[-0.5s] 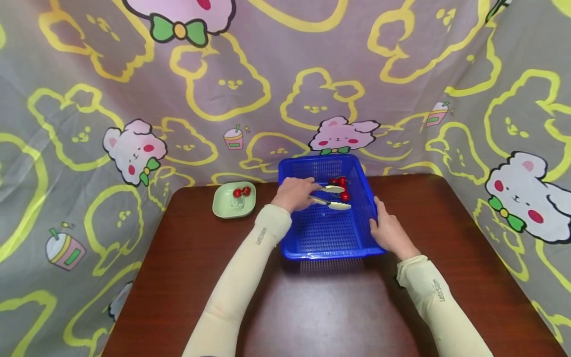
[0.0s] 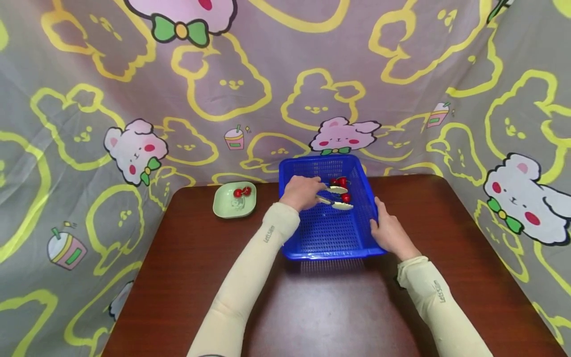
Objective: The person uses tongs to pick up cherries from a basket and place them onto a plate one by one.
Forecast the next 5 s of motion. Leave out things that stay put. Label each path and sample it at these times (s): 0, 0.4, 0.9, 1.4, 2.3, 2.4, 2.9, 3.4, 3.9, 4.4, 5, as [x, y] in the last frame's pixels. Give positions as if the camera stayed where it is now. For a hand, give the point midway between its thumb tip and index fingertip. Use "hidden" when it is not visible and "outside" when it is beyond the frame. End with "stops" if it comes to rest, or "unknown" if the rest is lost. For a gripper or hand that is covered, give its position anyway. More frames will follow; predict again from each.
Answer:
metal tongs with cream tips: [327, 196] [326, 196] [326, 195] [326, 193] [322, 191] [321, 190] [311, 189] [298, 186] [289, 189] [276, 191] [255, 196]
red cherry: [345, 197] [345, 199] [347, 198] [351, 195] [353, 188] [352, 187] [346, 182] [334, 177] [325, 178] [312, 178] [290, 181]
left hand: [323, 195] [321, 195] [322, 194] [321, 192] [318, 192] [316, 192] [307, 191] [294, 188] [283, 191] [269, 195] [248, 202]

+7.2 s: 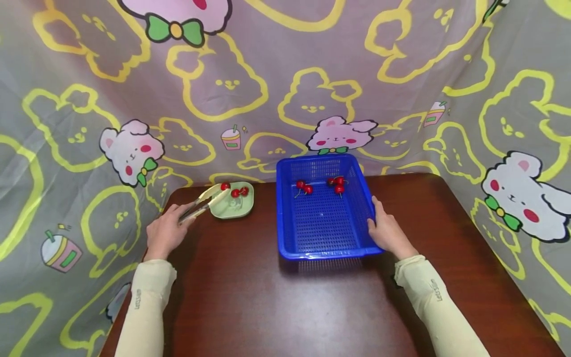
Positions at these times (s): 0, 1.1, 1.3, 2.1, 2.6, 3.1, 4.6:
metal tongs with cream tips: [201, 204] [203, 205] [203, 205] [205, 205] [202, 198] [211, 199] [286, 193]
left hand: [193, 212] [194, 211] [194, 211] [196, 211] [197, 201] [206, 202] [283, 194]

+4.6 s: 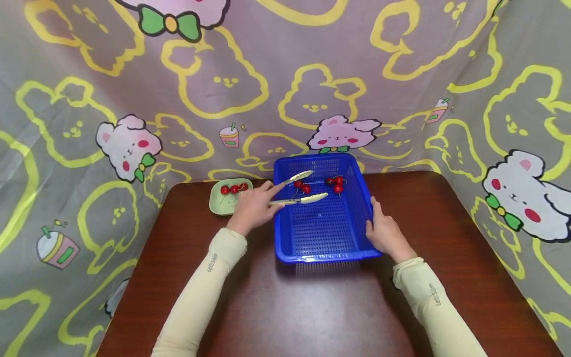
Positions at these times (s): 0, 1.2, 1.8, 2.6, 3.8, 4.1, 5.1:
metal tongs with cream tips: [287, 193] [313, 187] [316, 186] [320, 188] [319, 187] [313, 188] [295, 185]
red cherry: [337, 188] [337, 188] [337, 188] [340, 191] [343, 189] [341, 188] [330, 177]
left hand: [285, 195] [310, 187] [314, 186] [315, 187] [314, 187] [311, 188] [292, 187]

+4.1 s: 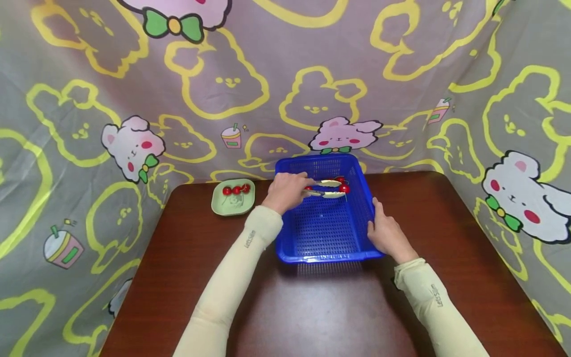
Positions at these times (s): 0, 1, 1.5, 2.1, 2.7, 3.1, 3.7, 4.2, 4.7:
metal tongs with cream tips: [315, 188] [297, 186] [288, 188] [279, 190] [261, 193] [245, 191] [224, 193] [218, 200] [216, 206]
red cherry: [344, 188] [332, 178] [326, 179] [315, 178] [298, 177] [281, 172] [257, 174] [247, 182] [244, 190]
left hand: [313, 189] [294, 187] [283, 190] [271, 193] [253, 197] [235, 197] [214, 200] [208, 207] [205, 213]

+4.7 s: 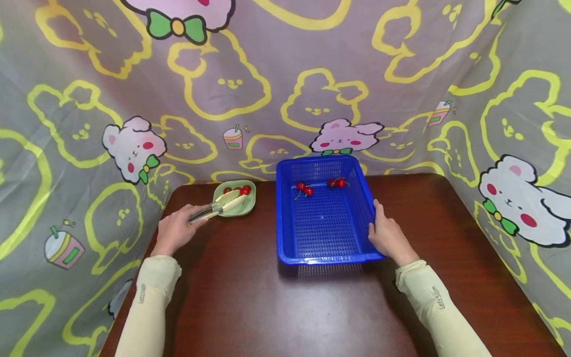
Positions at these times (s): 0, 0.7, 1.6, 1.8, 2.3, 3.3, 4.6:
metal tongs with cream tips: [217, 207] [218, 207] [219, 207] [219, 207] [214, 202] [235, 193] [283, 195]
left hand: [206, 214] [208, 214] [209, 213] [209, 213] [205, 208] [229, 196] [282, 196]

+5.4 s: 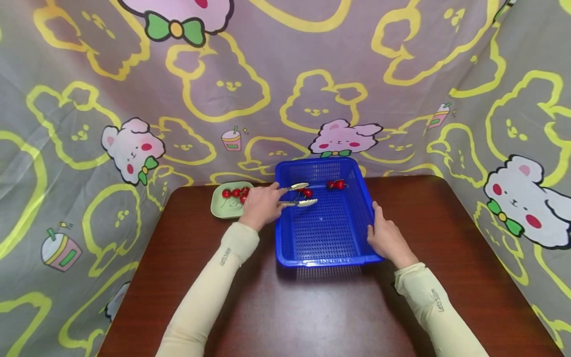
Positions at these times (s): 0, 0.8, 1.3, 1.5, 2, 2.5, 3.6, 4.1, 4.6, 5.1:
metal tongs with cream tips: [288, 196] [292, 196] [292, 197] [292, 197] [290, 194] [289, 193] [263, 189] [245, 191] [222, 196] [210, 203]
red cherry: [308, 193] [308, 193] [309, 195] [311, 193] [312, 187] [314, 182] [291, 172] [270, 172] [247, 178] [234, 184]
left hand: [286, 198] [286, 199] [287, 199] [288, 199] [288, 197] [285, 197] [259, 194] [238, 198] [215, 204] [205, 210]

